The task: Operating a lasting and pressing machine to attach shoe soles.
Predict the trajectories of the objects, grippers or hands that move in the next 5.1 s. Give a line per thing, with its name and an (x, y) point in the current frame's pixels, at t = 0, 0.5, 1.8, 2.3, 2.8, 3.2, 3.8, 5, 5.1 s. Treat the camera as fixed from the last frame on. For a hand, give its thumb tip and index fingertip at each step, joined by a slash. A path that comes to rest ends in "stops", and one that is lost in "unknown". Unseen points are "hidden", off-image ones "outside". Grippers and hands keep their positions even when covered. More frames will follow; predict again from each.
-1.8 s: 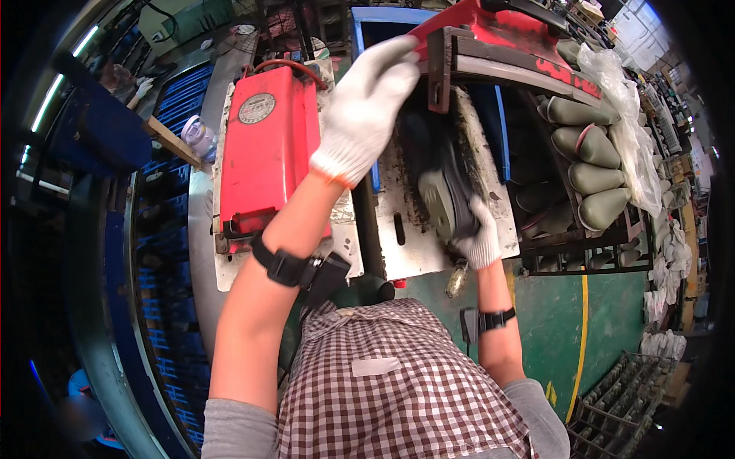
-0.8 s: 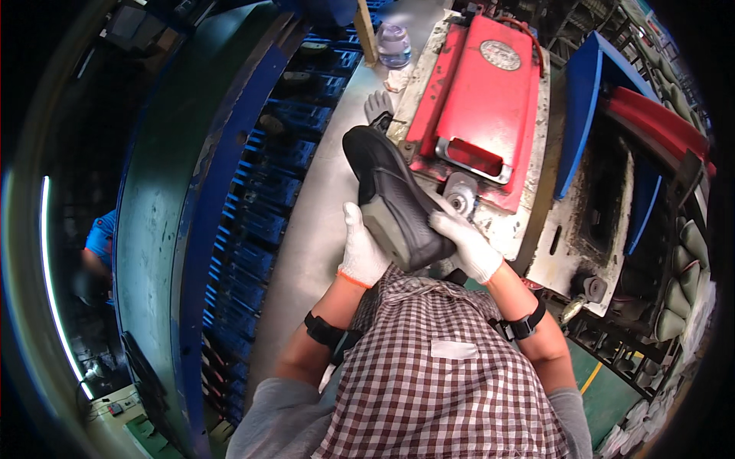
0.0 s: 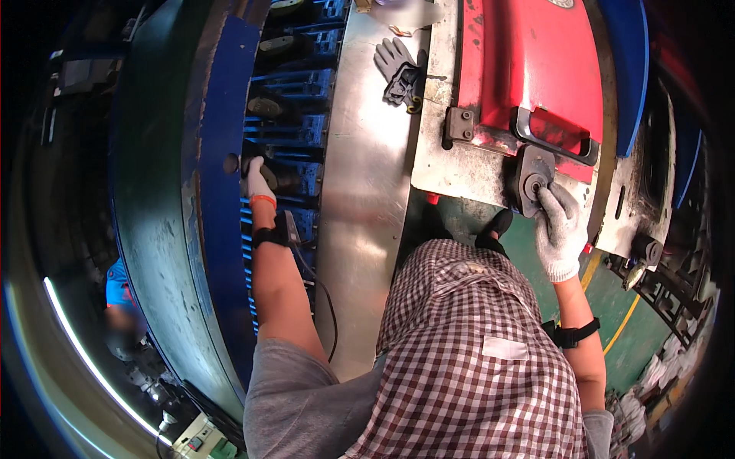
black shoe on a green last: (271, 172) (275, 163) (280, 159) stops
black shoe on a green last: hidden hidden hidden (265, 257) (274, 270) (472, 195) (666, 150) hidden hidden
left hand: (258, 157)/(257, 160) (299, 176)/(268, 176) (317, 226)/(305, 223) (256, 263)/(267, 264) (278, 282)/(277, 275) (451, 278)/(457, 212) unknown
right hand: (544, 214)/(542, 191) (545, 210)/(558, 183) (538, 202)/(549, 196) (548, 204)/(557, 198) (542, 205)/(553, 201) (531, 255)/(552, 194) (658, 158)/(673, 141) (624, 268)/(616, 253) (626, 272)/(616, 257)

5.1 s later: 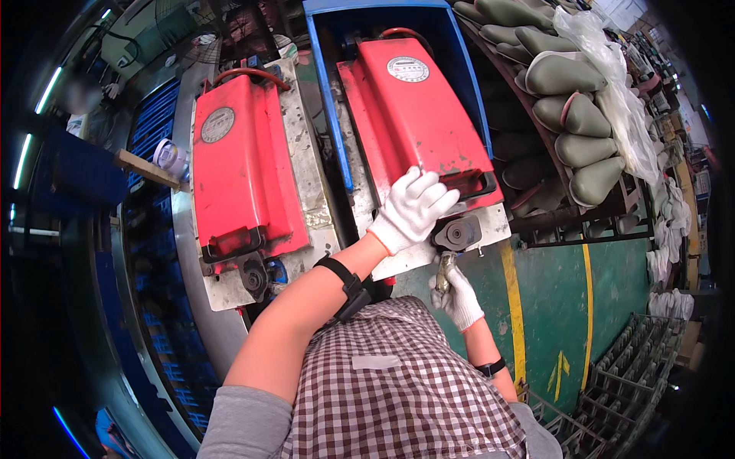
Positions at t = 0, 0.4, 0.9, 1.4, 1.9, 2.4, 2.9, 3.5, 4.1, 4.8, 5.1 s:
left hand: (435, 209)/(455, 193) (428, 214)/(448, 202) (257, 237)/(254, 232) (274, 250)/(262, 243) stops
right hand: (450, 266)/(436, 260) (508, 246)/(502, 245) (368, 277)/(371, 278) (280, 294)/(290, 280) stops

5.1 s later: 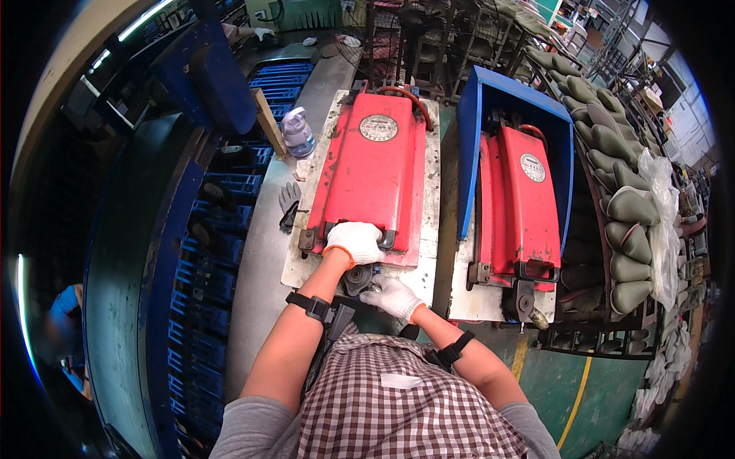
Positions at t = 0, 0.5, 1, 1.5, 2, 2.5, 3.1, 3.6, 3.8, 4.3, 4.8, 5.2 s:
black shoe on a green last: hidden hidden hidden hidden hidden hidden (360, 189) (306, 269) (274, 268) (220, 288) (200, 272) (200, 272)
red press lid: (371, 174) (371, 174) (371, 174) (371, 174) (371, 174) (370, 153) (350, 124) (350, 124) (350, 124) (350, 124) hidden hidden
rotary latch with brass handle: (358, 278) (358, 278) (358, 278) (365, 279) (366, 279) (350, 291) stops
left hand: (379, 256)/(372, 246) (378, 256)/(373, 246) (380, 255)/(373, 245) (382, 256)/(376, 246) (387, 252)/(377, 240) (394, 176)/(400, 138) (293, 203)/(284, 165) (250, 230)/(284, 221) (244, 258)/(277, 241) (222, 286)/(220, 284) (191, 299)/(175, 306) (186, 343)/(197, 346)

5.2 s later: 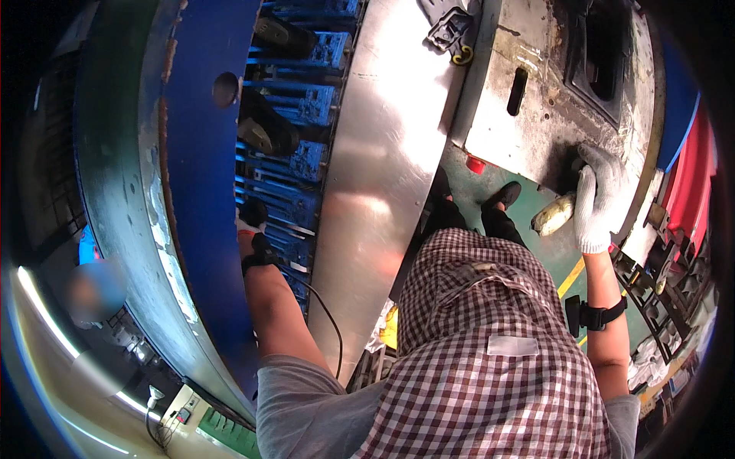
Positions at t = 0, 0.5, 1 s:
black shoe on a green last: (252, 212) (286, 185) (605, 59)
left hand: (231, 204)/(245, 202) (289, 223)/(294, 201) (590, 128)/(530, 23)
right hand: (587, 170)/(585, 152) (586, 170)/(588, 154) (602, 99)/(616, 63)

